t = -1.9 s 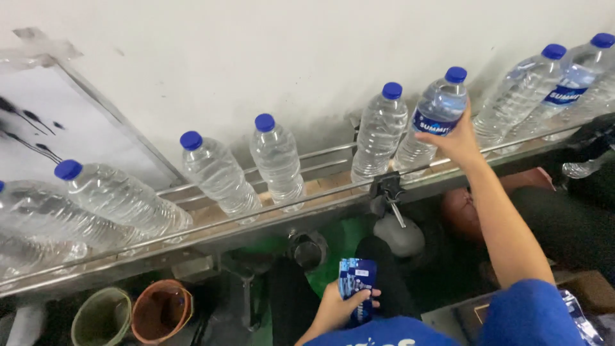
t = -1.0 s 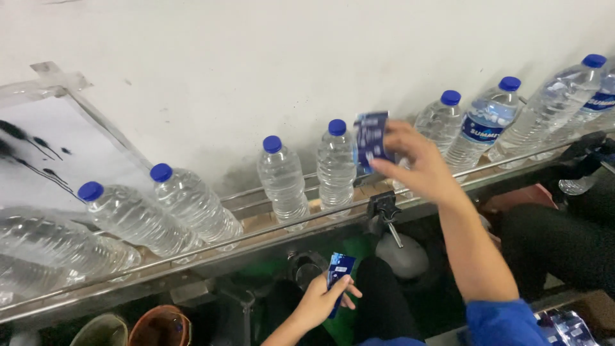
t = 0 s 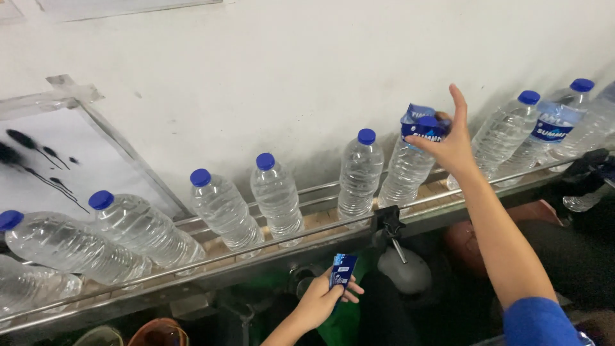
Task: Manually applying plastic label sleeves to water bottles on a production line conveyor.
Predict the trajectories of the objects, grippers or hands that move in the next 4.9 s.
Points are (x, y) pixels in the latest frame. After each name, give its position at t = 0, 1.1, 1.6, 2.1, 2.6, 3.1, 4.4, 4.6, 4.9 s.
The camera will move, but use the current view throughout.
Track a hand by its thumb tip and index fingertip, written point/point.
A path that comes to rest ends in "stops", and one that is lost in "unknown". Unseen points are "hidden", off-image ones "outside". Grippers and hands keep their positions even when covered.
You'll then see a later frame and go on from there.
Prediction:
stack of blue label sleeves: (341, 274) (353, 283) (356, 276) (336, 296) (345, 292) (352, 289) (341, 304) (334, 301) (327, 295)
blue label sleeve: (424, 125) (499, 111) (499, 111) (499, 111) (499, 111) hidden hidden hidden hidden
blue label sleeve: hidden hidden (390, 206) (452, 121) (452, 121) (452, 121) (452, 121) (452, 121) hidden
blue label sleeve: hidden hidden hidden hidden (332, 265) (397, 131) (464, 131) stops
left hand: (344, 283)/(355, 279) (366, 287)/(367, 282) (365, 269)/(373, 275) (344, 290)/(354, 286) (352, 276)/(352, 274) (363, 282)/(370, 286) (358, 304)/(354, 299) (347, 292)/(347, 289) (337, 281)/(346, 284)
right hand: (405, 142)/(442, 93) (457, 175)/(518, 141) (406, 227)/(405, 217) (451, 133)/(487, 96) (355, 282)/(353, 258) (395, 145)/(396, 135) (447, 159)/(496, 132) (392, 237)/(403, 203) (368, 278)/(369, 275)

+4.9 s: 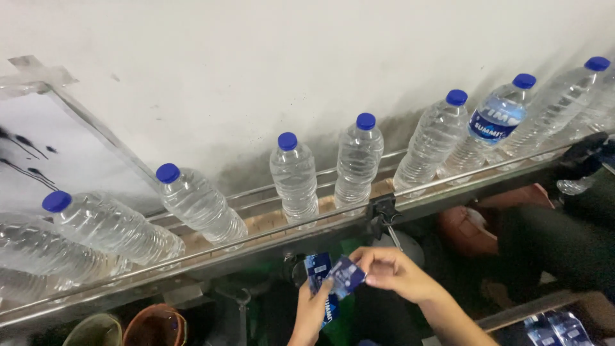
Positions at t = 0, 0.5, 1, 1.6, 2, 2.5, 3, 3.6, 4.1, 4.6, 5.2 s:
stack of blue label sleeves: (321, 286) (347, 291) (344, 298) (340, 296) (339, 302) (340, 312) (341, 307) (332, 271) (330, 237) (317, 227) (312, 227)
blue label sleeve: (346, 277) (390, 124) (424, 141) (504, 128) (504, 128) (504, 128) (504, 128) (504, 128) (504, 128) hidden hidden
blue label sleeve: hidden hidden hidden hidden (383, 281) (421, 125) (441, 137) (519, 126) stops
blue label sleeve: hidden hidden hidden hidden hidden hidden hidden hidden (425, 163) (418, 113) (453, 125)
left hand: (331, 272)/(340, 274) (357, 285)/(365, 291) (357, 294)/(361, 293) (353, 294)/(350, 288) (342, 282)/(356, 289) (349, 295)/(359, 307) (351, 308)/(358, 301) (345, 271)/(345, 271) (333, 243)/(335, 241) (312, 231)/(324, 219) (312, 228)/(315, 215)
right hand: (363, 272)/(363, 269) (383, 128)/(393, 86) (416, 136)/(431, 117) (378, 264)/(376, 241) (368, 262)/(368, 258) (383, 143)/(399, 88) (407, 148)/(453, 105) (380, 250)/(378, 211) (399, 180)/(406, 170) (404, 125)/(430, 79) (423, 137)/(480, 96)

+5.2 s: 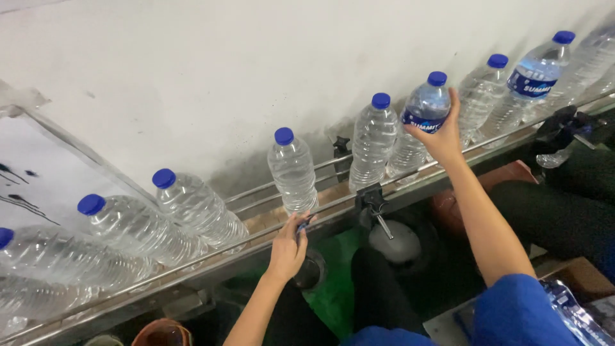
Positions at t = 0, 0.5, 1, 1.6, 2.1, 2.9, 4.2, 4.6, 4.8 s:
stack of blue label sleeves: (304, 227) (327, 238) (344, 254) (331, 291) (337, 293) (340, 275) (345, 297) (341, 291) (339, 291)
blue label sleeve: (425, 115) (462, 117) (462, 117) (462, 117) (462, 117) hidden hidden hidden hidden
blue label sleeve: hidden hidden (398, 135) (409, 103) (437, 102) (549, 71) (549, 71) (549, 71) hidden
blue label sleeve: hidden hidden hidden hidden hidden hidden (442, 111) (457, 109) (457, 109)
left hand: (304, 229)/(306, 215) (347, 239)/(341, 240) (349, 239)/(360, 248) (342, 279)/(350, 286) (347, 290)/(356, 284) (349, 268)/(348, 266) (352, 287)/(357, 284) (351, 278)/(352, 277) (345, 274)/(349, 272)
right hand: (403, 129)/(452, 85) (383, 197)/(406, 159) (387, 164)/(397, 144) (405, 107)/(420, 87) (422, 107)/(456, 84) (377, 237)/(373, 203) (426, 118)/(465, 86) (419, 166)/(442, 139) (353, 285)/(347, 251)

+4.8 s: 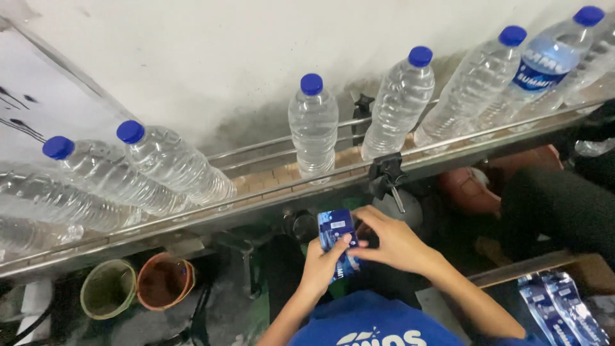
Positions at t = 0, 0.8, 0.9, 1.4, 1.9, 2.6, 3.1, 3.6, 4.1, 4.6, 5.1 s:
stack of blue label sleeves: (338, 252) (344, 265) (346, 269) (341, 270) (341, 251) (370, 275) (375, 294) (346, 267) (329, 261) (370, 299) (362, 278)
blue label sleeve: (339, 231) (472, 50) (483, 59) (513, 75) outside outside outside outside outside hidden hidden
blue label sleeve: hidden hidden hidden hidden hidden (409, 73) (444, 83) outside stops
blue label sleeve: hidden hidden hidden hidden hidden hidden hidden hidden (352, 241) (507, 42) (527, 49)
left hand: (346, 236)/(351, 236) (351, 253)/(364, 263) (352, 259)/(363, 268) (351, 268)/(358, 263) (350, 246)/(353, 250) (380, 289)/(379, 280) (375, 305)/(384, 286) (359, 264)/(360, 265) (333, 248)/(343, 254) (373, 293)/(380, 292) (367, 281)/(363, 268)
right hand: (353, 249)/(352, 215) (456, 64)/(512, 7) (468, 62)/(518, 21) (480, 82)/(563, 50) (374, 225)/(372, 191) (391, 80)/(400, 46) (417, 100)/(484, 32) (402, 186)/(414, 154) (351, 254)/(358, 244) (451, 59)/(463, 32) (466, 74)/(543, 15)

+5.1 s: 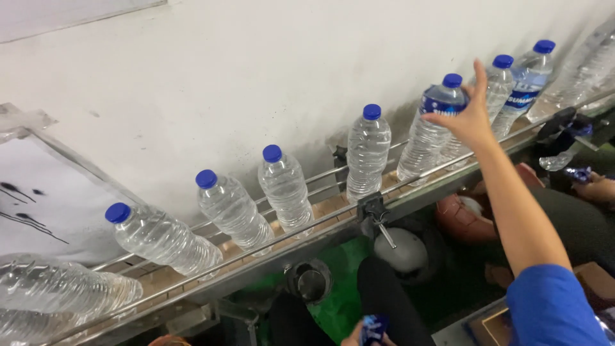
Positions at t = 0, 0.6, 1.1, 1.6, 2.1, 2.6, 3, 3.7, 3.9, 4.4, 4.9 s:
stack of blue label sleeves: (374, 331) (356, 313) (331, 291) (351, 297) (347, 303) (347, 310) (342, 289) (355, 297) (359, 299) (355, 302) (332, 288)
blue label sleeve: (443, 104) (471, 104) outside outside outside outside outside outside outside outside hidden
blue label sleeve: hidden hidden (356, 293) (409, 116) (435, 130) (551, 65) stops
blue label sleeve: hidden hidden hidden hidden hidden hidden (383, 272) (435, 92) (446, 95) (480, 91) (480, 91)
left hand: (379, 334)/(373, 319) (375, 324)/(361, 313) (340, 282)/(339, 276) (362, 299)/(364, 295) (360, 309)/(363, 304) (359, 309)/(364, 307) (348, 279)/(357, 281) unknown
right hand: (422, 119)/(471, 66) (458, 116)/(512, 66) (357, 290)/(356, 279) (385, 112)/(391, 86) (404, 138)/(439, 94) (428, 177)/(479, 128) (378, 282)/(374, 275) (410, 117)/(442, 74) (418, 117)/(456, 79) (440, 148)/(477, 115) (365, 281)/(360, 273)

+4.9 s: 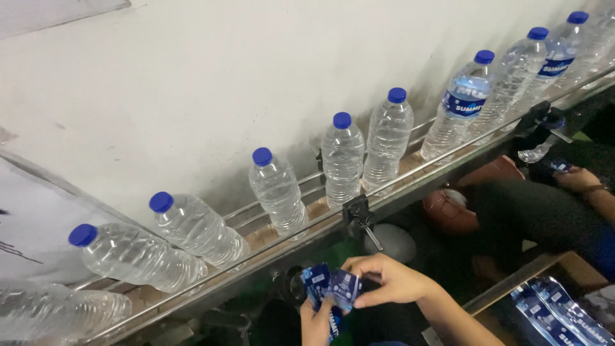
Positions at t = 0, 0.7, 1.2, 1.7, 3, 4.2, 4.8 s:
stack of blue label sleeves: (321, 296) (335, 311) (337, 304) (326, 298) (337, 312) hidden hidden
blue label sleeve: (344, 288) (383, 113) (416, 112) (537, 79) stops
blue label sleeve: hidden hidden hidden hidden (409, 116) (474, 111) (474, 111)
blue label sleeve: hidden hidden hidden hidden hidden (371, 182) (401, 119)
left hand: (329, 287)/(339, 287) (346, 307)/(351, 312) (347, 308)/(352, 302) (329, 291)/(334, 294) (348, 308)/(353, 311) (327, 275)/(326, 263) (288, 258)/(291, 249)
right hand: (352, 292)/(346, 284) (381, 118)/(400, 82) (404, 129)/(444, 87) (335, 291)/(327, 250) (391, 125)/(429, 90) (378, 203)/(381, 196) (383, 127)/(420, 89)

